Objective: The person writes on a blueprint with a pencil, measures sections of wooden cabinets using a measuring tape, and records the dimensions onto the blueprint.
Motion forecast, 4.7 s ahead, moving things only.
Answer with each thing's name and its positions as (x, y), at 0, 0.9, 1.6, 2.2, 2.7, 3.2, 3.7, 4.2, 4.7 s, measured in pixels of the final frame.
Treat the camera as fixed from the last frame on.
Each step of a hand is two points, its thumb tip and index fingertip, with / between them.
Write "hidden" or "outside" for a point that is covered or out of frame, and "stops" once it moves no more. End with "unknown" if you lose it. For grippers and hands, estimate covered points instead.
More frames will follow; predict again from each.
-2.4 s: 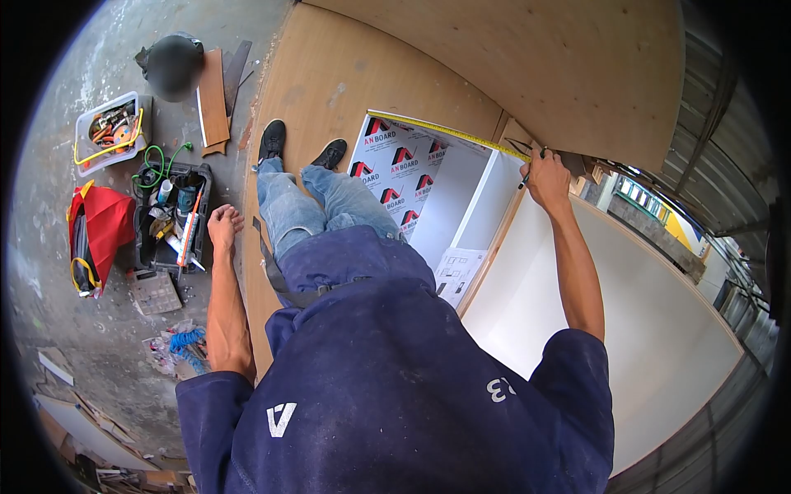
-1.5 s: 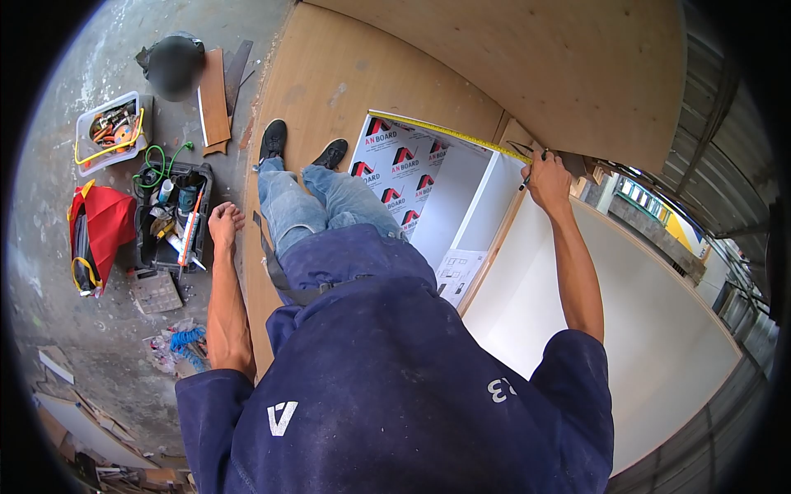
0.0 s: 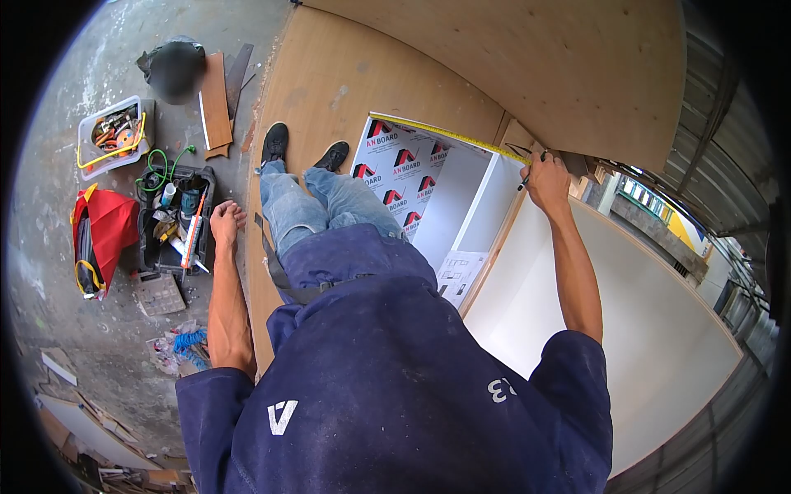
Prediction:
black and yellow tape measure: (536, 163) (537, 164) (537, 163) (537, 165) (518, 184) (420, 284) (425, 354) stops
black pencil: (523, 184) (523, 183) (521, 183) (521, 184) (498, 192) (407, 291) (409, 362) (420, 353) (431, 344)
printed blueprint sheets: (460, 280) (460, 280) (460, 280) (460, 280) (460, 280) (460, 280) (460, 280) (444, 297) (456, 311)
right hand: (528, 168)/(536, 163) (528, 168)/(536, 163) (527, 169)/(536, 162) (525, 169)/(535, 163) (504, 183)/(514, 181) (413, 280)/(417, 276) (421, 353)/(427, 351) (428, 352)/(437, 355) (438, 339)/(446, 343)

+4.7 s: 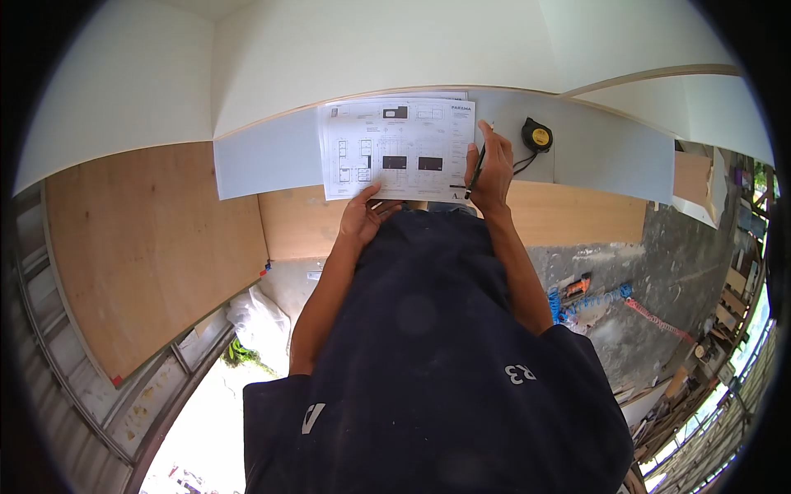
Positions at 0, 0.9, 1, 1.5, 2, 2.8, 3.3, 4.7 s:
black pencil: (478, 165) (456, 165) (436, 170) (428, 144) (384, 145) stops
printed blueprint sheets: (398, 149) (390, 149) (391, 152) (416, 160) (413, 155) stops
left hand: (377, 186)/(383, 182) (375, 186)/(389, 184) (372, 187)/(385, 184) (365, 191)/(373, 196) (365, 193)/(376, 202) stops
right hand: (475, 146)/(486, 123) (454, 148)/(473, 125) (438, 152)/(454, 126) (399, 136)/(398, 123) (359, 143)/(358, 138) stops

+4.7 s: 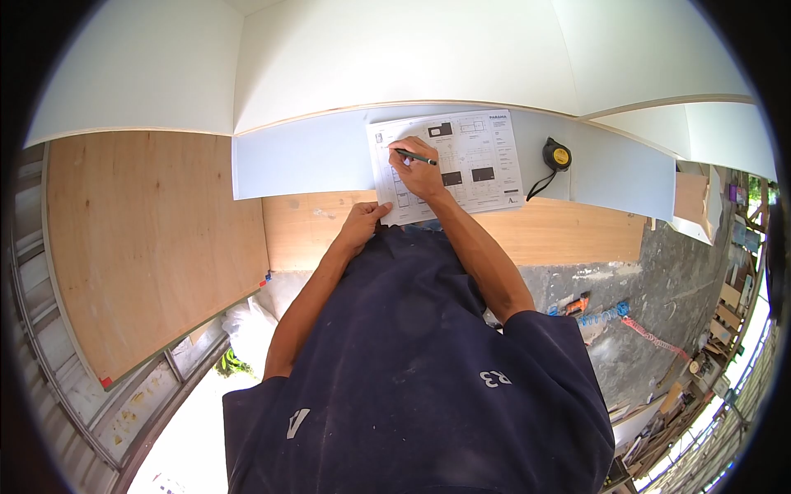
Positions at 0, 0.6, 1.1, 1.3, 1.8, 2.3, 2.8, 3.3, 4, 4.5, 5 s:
black pencil: (414, 157) (415, 157) (423, 158) (420, 157) (419, 157) (420, 158) (429, 156) (425, 158) (427, 157) (476, 160) (462, 163)
left hand: (391, 204)/(399, 214) (391, 203)/(399, 214) (389, 203)/(397, 213) (390, 202)/(399, 212) (390, 202)/(397, 213) (390, 203)/(396, 214) (389, 202)/(396, 211) (389, 202)/(398, 211) (391, 201)/(396, 212) (385, 198)/(393, 206) (379, 191)/(388, 200)
right hand: (394, 153)/(393, 148) (395, 153)/(394, 148) (399, 150)/(399, 145) (397, 151)/(398, 145) (397, 152)/(398, 146) (398, 152)/(398, 147) (404, 149)/(405, 144) (404, 149)/(404, 144) (406, 149)/(405, 144) (447, 144)/(445, 138) (440, 149)/(440, 143)

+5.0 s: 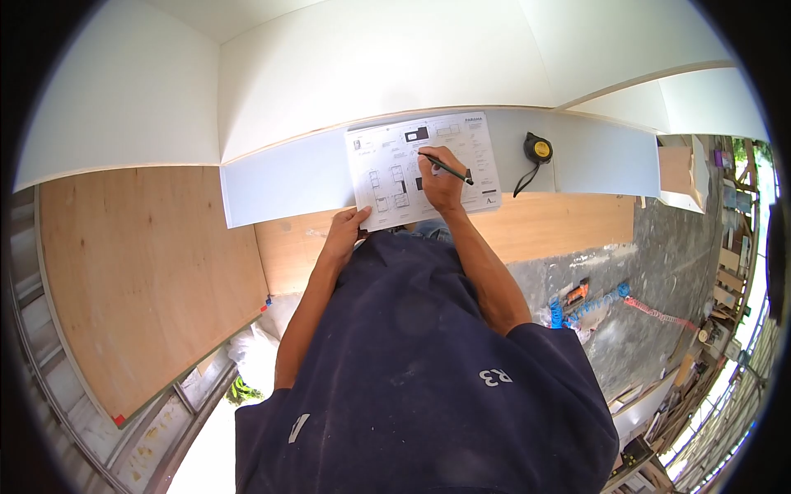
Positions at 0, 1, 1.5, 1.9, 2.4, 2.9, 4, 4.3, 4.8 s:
black and yellow tape measure: (538, 148) (538, 148) (544, 148) (564, 230) (572, 250) (525, 214) (524, 199) stops
black pencil: (446, 168) (487, 163) (529, 174) (579, 255) (597, 257) (646, 240) (632, 213) stops
printed blueprint sheets: (423, 169) (421, 164) (440, 165) stops
left hand: (369, 206)/(378, 213) (362, 205)/(372, 215) (383, 200)/(369, 194) (567, 230)/(563, 221) (577, 257)/(566, 240) (540, 219)/(530, 213) (542, 200)/(536, 194) stops
right hand: (423, 157)/(423, 151) (488, 144)/(496, 125) (531, 159)/(549, 141) (564, 244)/(570, 218) (585, 250)/(578, 239) (636, 221)/(634, 219) (630, 193)/(625, 201) stops

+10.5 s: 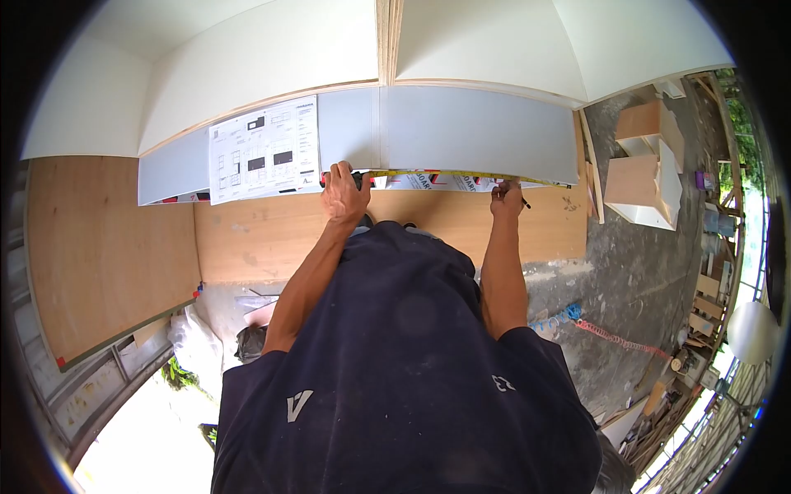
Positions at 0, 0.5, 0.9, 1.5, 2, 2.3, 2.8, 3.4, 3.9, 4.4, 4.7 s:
black and yellow tape measure: (353, 179) (349, 178) (348, 179) (347, 178) (347, 179) (347, 179) (348, 178) (347, 177) (347, 178) (349, 199) (301, 202)
black pencil: (524, 201) (531, 204) (531, 205) (532, 205) (533, 203) (532, 204) (533, 204) (532, 204) (532, 204) (534, 219) (403, 220)
left hand: (367, 176)/(349, 170) (362, 175)/(343, 166) (360, 176)/(342, 167) (359, 175)/(341, 167) (360, 175)/(341, 169) (360, 175)/(341, 169) (360, 175)/(341, 167) (361, 175)/(341, 169) (359, 175)/(341, 168) (362, 196)/(351, 182) (314, 201)/(312, 194)
right hand: (519, 176)/(511, 178) (525, 178)/(516, 179) (525, 178)/(514, 179) (526, 177)/(514, 179) (525, 177)/(515, 179) (525, 177)/(516, 179) (525, 178)/(516, 179) (525, 177)/(516, 179) (524, 177)/(516, 180) (529, 185)/(519, 190) (376, 185)/(373, 192)

